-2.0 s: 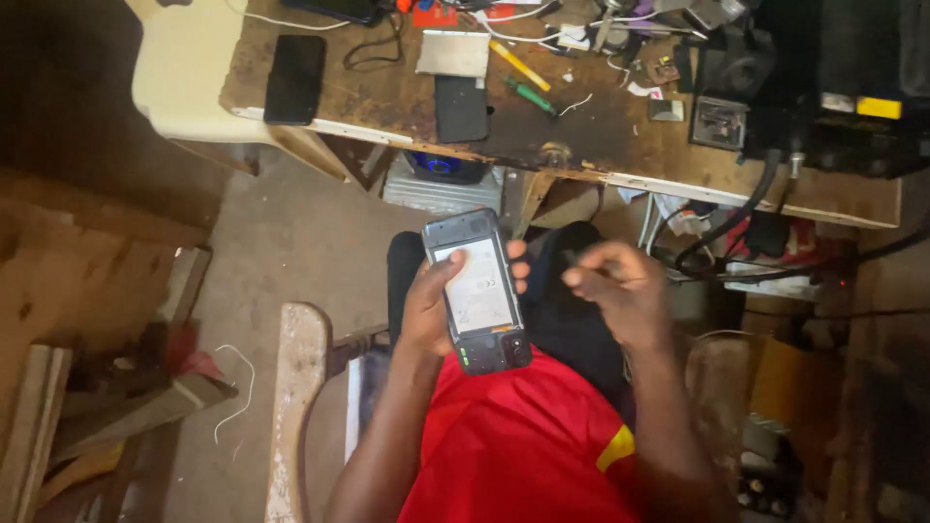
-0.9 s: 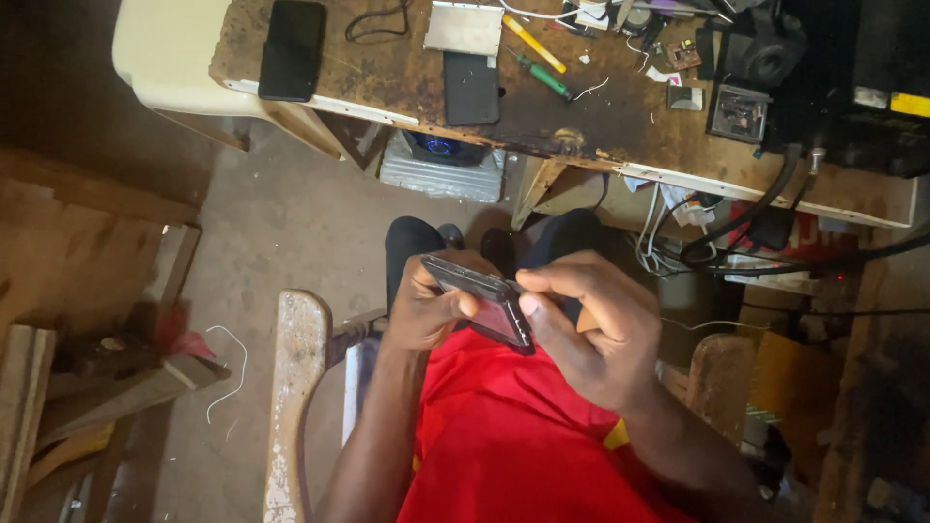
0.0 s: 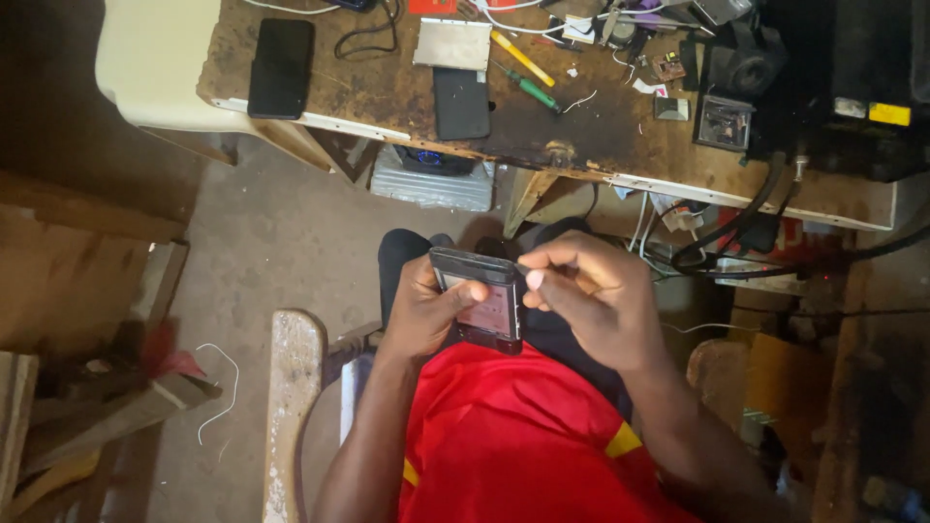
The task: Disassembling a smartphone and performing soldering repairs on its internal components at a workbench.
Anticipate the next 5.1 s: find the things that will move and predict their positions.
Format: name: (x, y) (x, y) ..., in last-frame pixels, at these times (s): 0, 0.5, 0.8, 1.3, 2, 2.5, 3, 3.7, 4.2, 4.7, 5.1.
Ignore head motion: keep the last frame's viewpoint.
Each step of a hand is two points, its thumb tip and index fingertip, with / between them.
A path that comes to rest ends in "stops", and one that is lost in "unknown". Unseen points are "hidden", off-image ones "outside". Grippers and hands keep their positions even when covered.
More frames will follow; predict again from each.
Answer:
opened smartphone with white battery: (482, 299) (468, 218) (454, 203) (445, 206) (450, 216) (444, 208) (445, 206) (446, 210) (443, 205) (440, 203) (435, 202)
small black phone end cover: (472, 266) (460, 171) (446, 151) (435, 151) (437, 159) (435, 152) (436, 152) (445, 147) (438, 139) (445, 80) (450, 38)
left hand: (490, 290)/(483, 278) (475, 194)/(468, 186) (459, 175)/(456, 166) (447, 177)/(447, 163) (444, 182)/(452, 170) (446, 177)/(450, 163) (445, 175)/(448, 165) (460, 177)/(457, 173) (458, 171)/(454, 169) (453, 168)/(448, 168) (437, 163)/(442, 166)
right hand: (537, 277)/(530, 271) (504, 179)/(504, 175) (486, 160)/(485, 154) (475, 164)/(467, 154) (463, 170)/(464, 155) (465, 168)/(461, 152) (473, 172)/(471, 166) (470, 164)/(472, 139) (464, 169)/(469, 145) (483, 125)/(490, 104) (472, 57)/(487, 45)

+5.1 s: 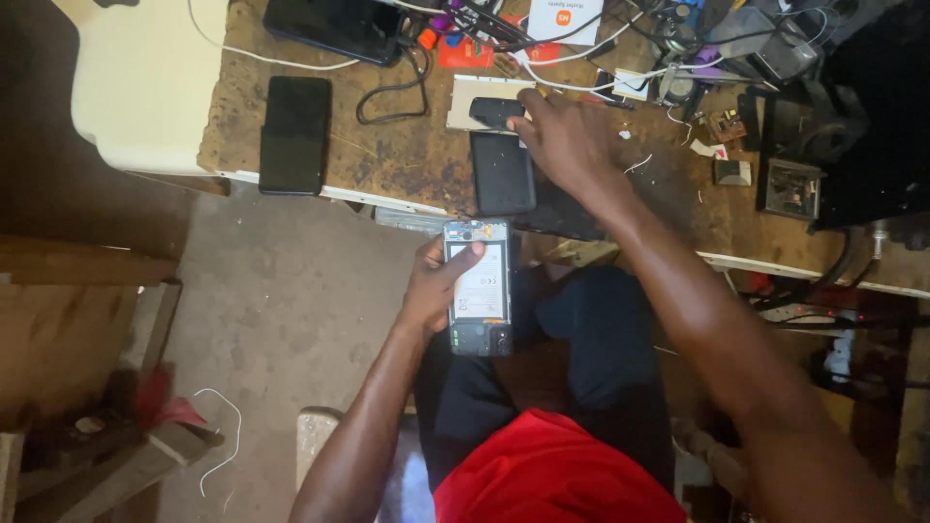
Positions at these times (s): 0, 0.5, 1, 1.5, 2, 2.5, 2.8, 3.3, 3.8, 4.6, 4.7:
opened smartphone with white battery: (478, 288) (484, 296) (483, 299) (472, 293) (492, 302) (492, 307) (491, 306) (490, 307) (489, 307) (489, 304) (484, 301)
left hand: (480, 246)/(483, 244) (487, 253)/(490, 246) (489, 267)/(492, 255) (485, 263)/(492, 244) (497, 288)/(500, 250) (498, 295)/(504, 264) (495, 291)/(501, 256) (490, 297)/(513, 232) (488, 304)/(516, 237) (485, 299)/(509, 233) (479, 288)/(500, 219)
right hand: (513, 119)/(529, 107) (586, 165)/(580, 165) (444, 181)/(442, 170) (485, 190)/(481, 192) (491, 264)/(492, 250) (493, 267)/(498, 257) (489, 266)/(494, 253) (533, 243)/(519, 237) (520, 255)/(514, 243) (535, 237)/(536, 224) (548, 224)/(547, 220)

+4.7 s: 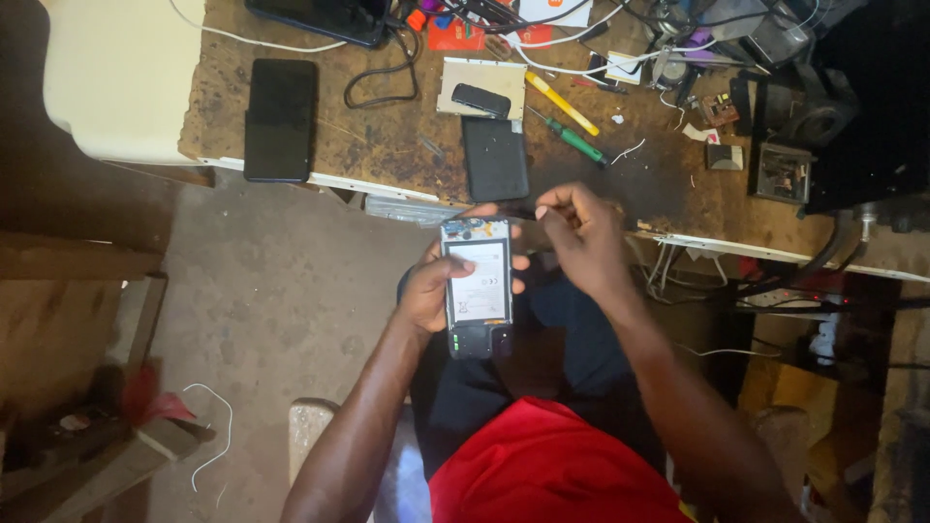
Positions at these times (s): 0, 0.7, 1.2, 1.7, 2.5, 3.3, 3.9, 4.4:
opened smartphone with white battery: (478, 288) (394, 240) (393, 244) (415, 257) (454, 280) (463, 282) stops
small metal prying blade: (430, 147) hidden hidden (472, 189) (526, 271) (463, 245) stops
left hand: (473, 275)/(494, 204) (375, 228)/(364, 156) (378, 235)/(374, 160) (400, 246)/(407, 172) (443, 270)/(462, 193) (459, 271)/(471, 201) (464, 271)/(473, 204) (455, 262)/(464, 198)
right hand: (543, 210)/(541, 205) (431, 148)/(432, 146) (430, 154)/(429, 138) (484, 205)/(479, 187) (542, 279)/(536, 263) (482, 248)/(472, 235) (485, 251)/(475, 237) (475, 251)/(474, 237)

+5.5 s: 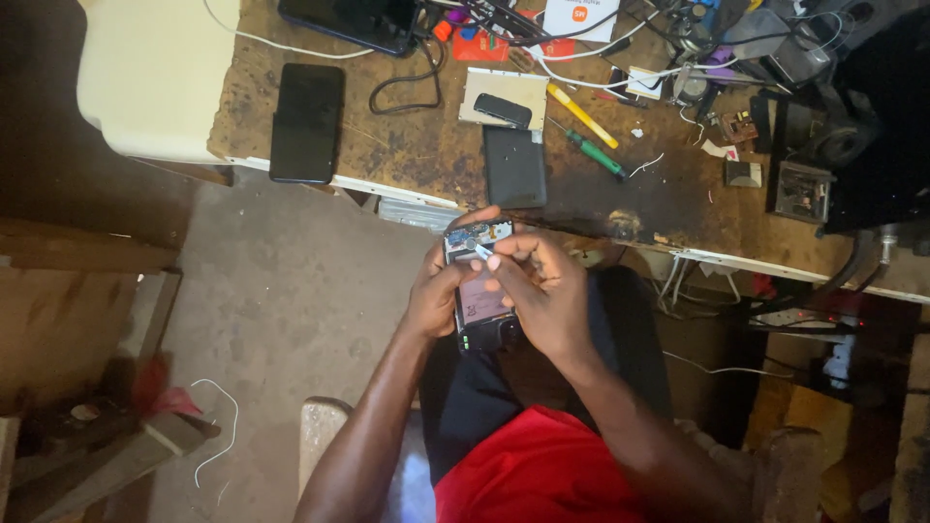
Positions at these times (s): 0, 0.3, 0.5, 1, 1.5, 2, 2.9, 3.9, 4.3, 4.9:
opened smartphone with white battery: (485, 286) (485, 289) (483, 293) (487, 306) (488, 311) (488, 311) (491, 311) (491, 317) (488, 313) (487, 310)
left hand: (480, 264)/(492, 205) (480, 267)/(491, 210) (490, 283)/(508, 221) (503, 301)/(517, 279) (510, 304)/(518, 293) (511, 307)/(523, 297) (517, 307)/(527, 291) (510, 310)/(521, 298) (510, 304)/(519, 290) (505, 302)/(520, 287)
right hand: (495, 260)/(499, 249) (508, 261)/(504, 241) (537, 249)/(528, 229) (517, 261)/(498, 253) (501, 253)/(489, 252) (501, 252)/(494, 256) (519, 260)/(510, 269) (513, 261)/(510, 275) (510, 253)/(503, 264) (508, 253)/(500, 258)

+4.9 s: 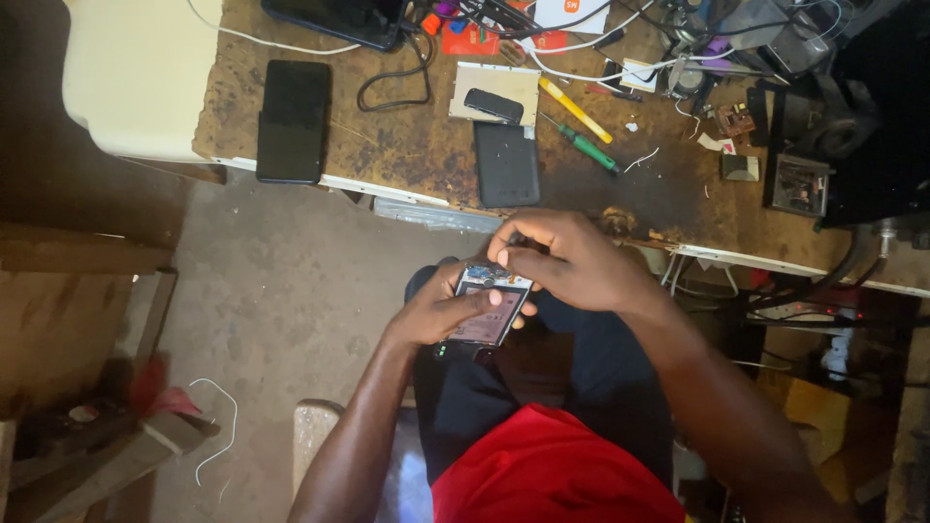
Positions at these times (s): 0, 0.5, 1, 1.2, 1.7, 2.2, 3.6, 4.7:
opened smartphone with white battery: (482, 309) (480, 308) (480, 308) (482, 307) (476, 301) (459, 279) (495, 311) (500, 312)
left hand: (501, 302)/(516, 286) (499, 301)/(515, 283) (500, 302)/(515, 282) (500, 301)/(512, 285) (488, 279)/(511, 244) (459, 261)/(480, 228) (495, 277)/(524, 264) (499, 281)/(526, 267)
right hand: (503, 252)/(494, 257) (496, 244)/(490, 251) (494, 245)/(484, 248) (493, 250)/(483, 250) (533, 192)/(521, 186) (483, 165)/(476, 142) (890, 257)/(915, 232) outside

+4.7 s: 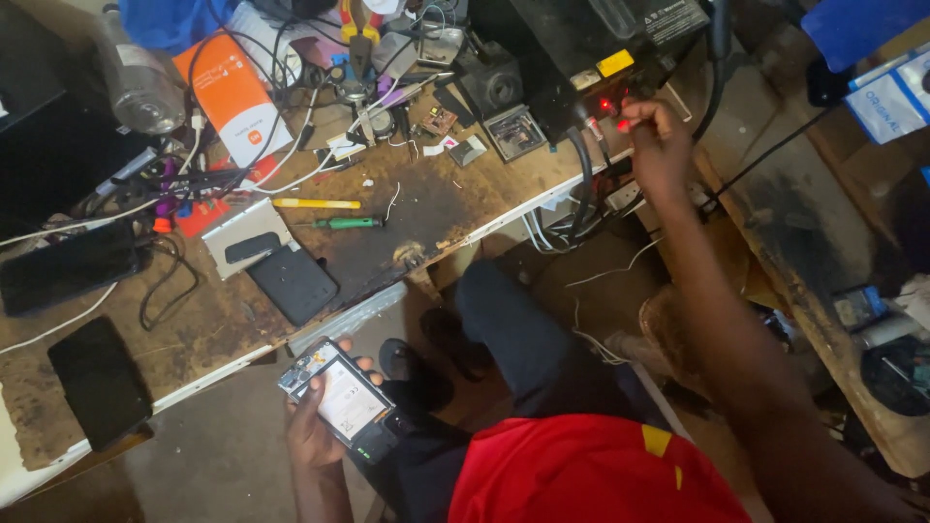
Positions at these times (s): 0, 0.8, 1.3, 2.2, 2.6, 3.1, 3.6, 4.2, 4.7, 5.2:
opened smartphone with white battery: (346, 400) (357, 393) (349, 390) (336, 397) (339, 403) (346, 398) (355, 392) (343, 366) stops
left hand: (320, 381)/(347, 346) (337, 371)/(361, 335) (343, 373)/(346, 338) (335, 367)/(333, 348) (330, 368)/(324, 354) (331, 369)/(339, 346) (342, 362)/(346, 336) (342, 349)/(346, 323) (335, 352)/(343, 327) (334, 351)/(347, 323)
right hand: (638, 123)/(625, 114) (495, 301)/(486, 294) (367, 338)/(356, 333) (318, 349)/(296, 340) (319, 353)/(294, 343) (326, 352)/(306, 335) (334, 348)/(318, 333) (333, 339)/(317, 325) (332, 342)/(314, 323) (337, 334)/(319, 312)

